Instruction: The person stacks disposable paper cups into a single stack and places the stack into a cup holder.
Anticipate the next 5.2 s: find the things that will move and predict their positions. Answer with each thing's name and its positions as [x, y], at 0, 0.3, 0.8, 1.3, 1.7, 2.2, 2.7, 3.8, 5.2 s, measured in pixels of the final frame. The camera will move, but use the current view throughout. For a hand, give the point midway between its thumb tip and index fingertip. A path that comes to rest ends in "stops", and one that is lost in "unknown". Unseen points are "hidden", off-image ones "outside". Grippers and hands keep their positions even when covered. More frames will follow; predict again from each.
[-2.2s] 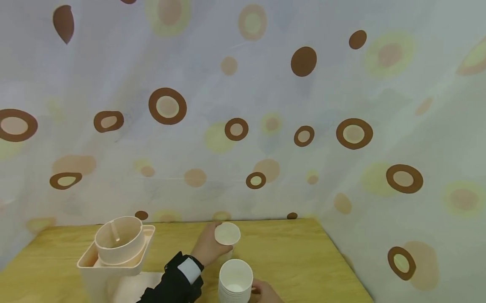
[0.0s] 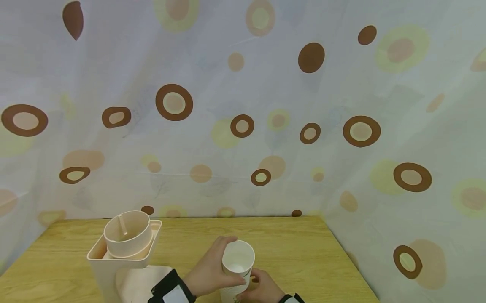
white paper cup: [238, 258] [237, 259] [238, 261] [237, 262] [236, 263] [236, 263] [236, 262] [229, 250] [180, 230]
stack of white paper cups: [234, 284] [234, 284] [235, 284] [235, 283] [235, 284] [235, 284] [234, 283] [227, 267] [181, 255]
left hand: [247, 253] [247, 252] [250, 252] [249, 253] [249, 255] [249, 254] [247, 252] [231, 261] [189, 252]
right hand: [241, 278] [241, 277] [242, 278] [242, 278] [242, 278] [242, 278] [241, 279] [232, 268] [227, 265]

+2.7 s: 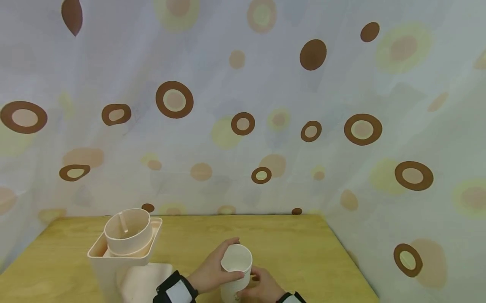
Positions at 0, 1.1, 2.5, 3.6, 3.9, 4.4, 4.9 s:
white paper cup: [236, 260] [229, 248] [181, 228] [104, 177] [116, 185] [121, 195] [120, 198]
stack of white paper cups: [235, 281] [227, 265] [182, 253] [115, 196] [120, 203] [125, 212] [124, 214]
left hand: [247, 250] [231, 259] [190, 250] [127, 198] [132, 205] [137, 213] [139, 214]
right hand: [242, 277] [233, 266] [227, 263] [247, 253] [248, 251] [251, 250] [253, 249]

